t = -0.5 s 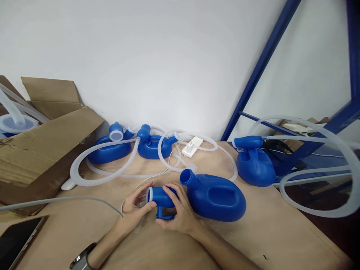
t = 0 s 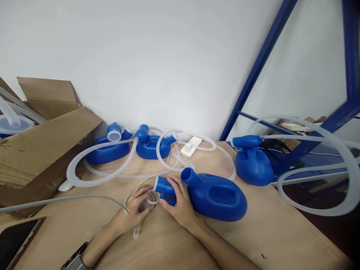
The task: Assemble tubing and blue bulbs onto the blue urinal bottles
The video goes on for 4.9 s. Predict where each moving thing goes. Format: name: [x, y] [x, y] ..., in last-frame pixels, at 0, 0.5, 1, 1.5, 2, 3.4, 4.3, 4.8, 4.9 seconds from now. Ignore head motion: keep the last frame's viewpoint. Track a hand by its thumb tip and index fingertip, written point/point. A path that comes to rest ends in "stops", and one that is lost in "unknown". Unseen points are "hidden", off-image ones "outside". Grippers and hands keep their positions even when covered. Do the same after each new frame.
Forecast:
blue urinal bottle: [218, 197] [218, 197] [213, 197] [205, 200] [204, 200] [202, 201] [205, 199] [216, 193] [216, 193]
white plastic ring: [152, 197] [143, 187] [159, 184] [178, 180] [178, 181] [178, 186] [187, 172] stops
left hand: [152, 202]/[154, 198] [144, 190]/[139, 199] [159, 187]/[159, 179] [181, 186]/[179, 169] [183, 187]/[180, 172] [177, 158]/[191, 172] [168, 166]/[172, 172] [144, 210]/[152, 193] [144, 211]/[153, 193]
right hand: [163, 198]/[167, 179] [165, 209]/[160, 192] [211, 187]/[212, 174] [202, 191]/[204, 177] [201, 191]/[203, 177] [198, 193]/[199, 180] [202, 189]/[203, 178] [206, 198]/[198, 192] [187, 216]/[179, 206]

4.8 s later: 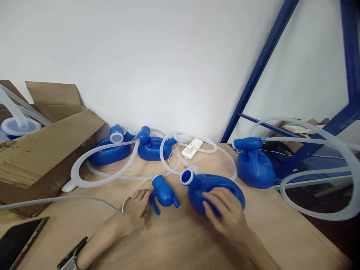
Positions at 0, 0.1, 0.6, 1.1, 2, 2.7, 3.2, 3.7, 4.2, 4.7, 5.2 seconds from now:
blue bulb with hook handle: [164, 192] [164, 192] [165, 187] [169, 189] [169, 198] [170, 200] [162, 191] [164, 197] stops
translucent cap with strap: hidden hidden [145, 179] [154, 183] hidden [153, 198] [146, 193] [146, 196] [151, 197] [152, 199] [153, 200]
left hand: [144, 212]/[153, 195] [145, 212]/[154, 195] [149, 179]/[144, 182] [157, 174]/[148, 181] unknown
right hand: [207, 200]/[199, 194] [187, 218]/[179, 208] [162, 199]/[166, 177] [179, 183]/[166, 188] [180, 185]/[161, 194] [180, 185]/[160, 203] [178, 186]/[171, 184] [179, 185]/[179, 178] [170, 180]/[165, 175] [170, 184]/[165, 175] [172, 185]/[164, 178]

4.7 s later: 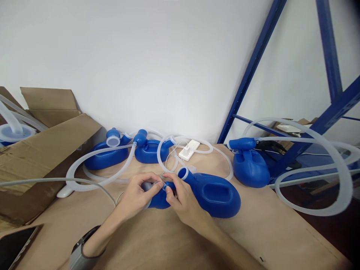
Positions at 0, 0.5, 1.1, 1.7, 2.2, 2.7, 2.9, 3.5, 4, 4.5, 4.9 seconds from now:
blue bulb with hook handle: [160, 198] [160, 200] [162, 207] [167, 198] [154, 195] [157, 193] [159, 193] [161, 196] stops
translucent cap with strap: [147, 201] [149, 202] [148, 212] [154, 195] [138, 190] [141, 195] [143, 196] [152, 204] stops
left hand: [164, 181]/[163, 186] [166, 180]/[164, 183] [168, 183]/[161, 189] [170, 198]/[169, 183] [154, 184]/[151, 181] [153, 183]/[151, 180] [155, 185]/[153, 175] [171, 179]/[174, 164] [170, 180]/[172, 166] [177, 179]/[176, 175] [178, 183]/[173, 182]
right hand: [166, 186]/[161, 177] [168, 187]/[161, 180] [167, 191]/[172, 179] [172, 178]/[169, 176] [197, 169]/[195, 167] unknown

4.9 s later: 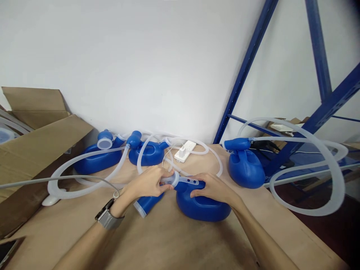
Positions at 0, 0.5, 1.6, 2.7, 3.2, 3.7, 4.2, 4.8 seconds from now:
blue bulb with hook handle: [149, 202] [149, 202] [149, 202] [149, 202] [149, 202] [149, 202] [149, 202] [154, 192]
blue urinal bottle: [203, 198] [204, 200] [202, 203] [203, 207] [203, 207] [202, 205] [195, 201] [189, 196]
translucent tubing with connector: [209, 149] [214, 149] [213, 149] [218, 153] [220, 153] [218, 153] [216, 153] [211, 155]
left hand: [172, 186]/[167, 186] [173, 189]/[175, 177] [170, 187]/[168, 183] [184, 180]/[182, 178] [182, 178]/[180, 182] [182, 186]/[182, 180] [174, 182]/[173, 170] [160, 193]/[156, 184]
right hand: [188, 195]/[182, 179] [188, 193]/[184, 179] [187, 190]/[184, 178] [185, 183]/[183, 178] [186, 183]/[182, 179] [200, 162]/[194, 163] [202, 181]/[203, 183] [212, 165]/[212, 163]

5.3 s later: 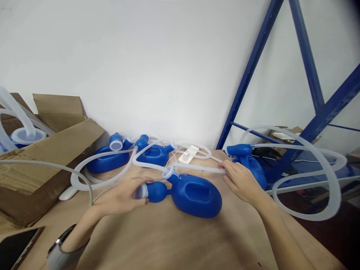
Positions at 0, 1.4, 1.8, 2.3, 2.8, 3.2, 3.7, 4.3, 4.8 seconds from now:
blue bulb with hook handle: [155, 192] [137, 166] [143, 169] [145, 174] [142, 174] [147, 177] [144, 173] [142, 166] [146, 168]
translucent cap with strap: [143, 191] [116, 165] [123, 167] [118, 169] [113, 174] [120, 177] [111, 174] [111, 169] [117, 170]
translucent tubing with connector: [214, 158] [211, 157] [215, 162] [213, 162] [213, 163] [215, 165] [223, 175] [216, 167] [216, 166]
left hand: [144, 194]/[154, 177] [124, 152]/[127, 157] [132, 156]/[135, 160] [139, 165]/[135, 163] [139, 172]/[130, 164] [143, 177]/[133, 168] [136, 168]/[129, 162] [134, 159]/[127, 159] [139, 163]/[132, 161]
right hand: [225, 173]/[219, 171] [213, 169]/[218, 174] [201, 174]/[198, 173] [188, 167]/[190, 175] [185, 166]/[182, 169] [184, 169]/[181, 175] [183, 169]/[183, 164] [179, 163]/[171, 174] [174, 167]/[172, 182]

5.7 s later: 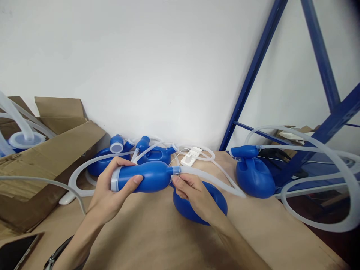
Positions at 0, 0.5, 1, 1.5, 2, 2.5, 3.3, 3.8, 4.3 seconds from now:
blue bulb with hook handle: [146, 177] [146, 177] [137, 164] [160, 174] [175, 187] [188, 186] [191, 188] [218, 165] [256, 147]
blue urinal bottle: [199, 202] [199, 202] [199, 202] [202, 208] [200, 212] [196, 220] [194, 219] [208, 191] [237, 173]
translucent cap with strap: [115, 179] [117, 177] [109, 171] [141, 179] [156, 190] [172, 193] [174, 197] [201, 166] [240, 141]
translucent tubing with connector: [223, 171] [225, 172] [220, 169] [222, 165] [224, 167] [227, 169] [224, 168] [257, 205] [290, 211]
left hand: [141, 172]/[132, 169] [142, 168]/[134, 168] [134, 160]/[125, 160] [155, 168]/[143, 161] [171, 180]/[162, 179] [183, 184]/[173, 184] [180, 186]/[173, 176] [176, 189]/[177, 187] [177, 203]/[174, 193]
right hand: [172, 174]/[182, 192] [171, 173]/[181, 192] [182, 184]/[181, 183] [200, 193]/[198, 180] [198, 192]/[203, 190] [196, 201]/[195, 194] [200, 203]/[200, 196] [217, 180]/[224, 178] [249, 160]/[251, 158]

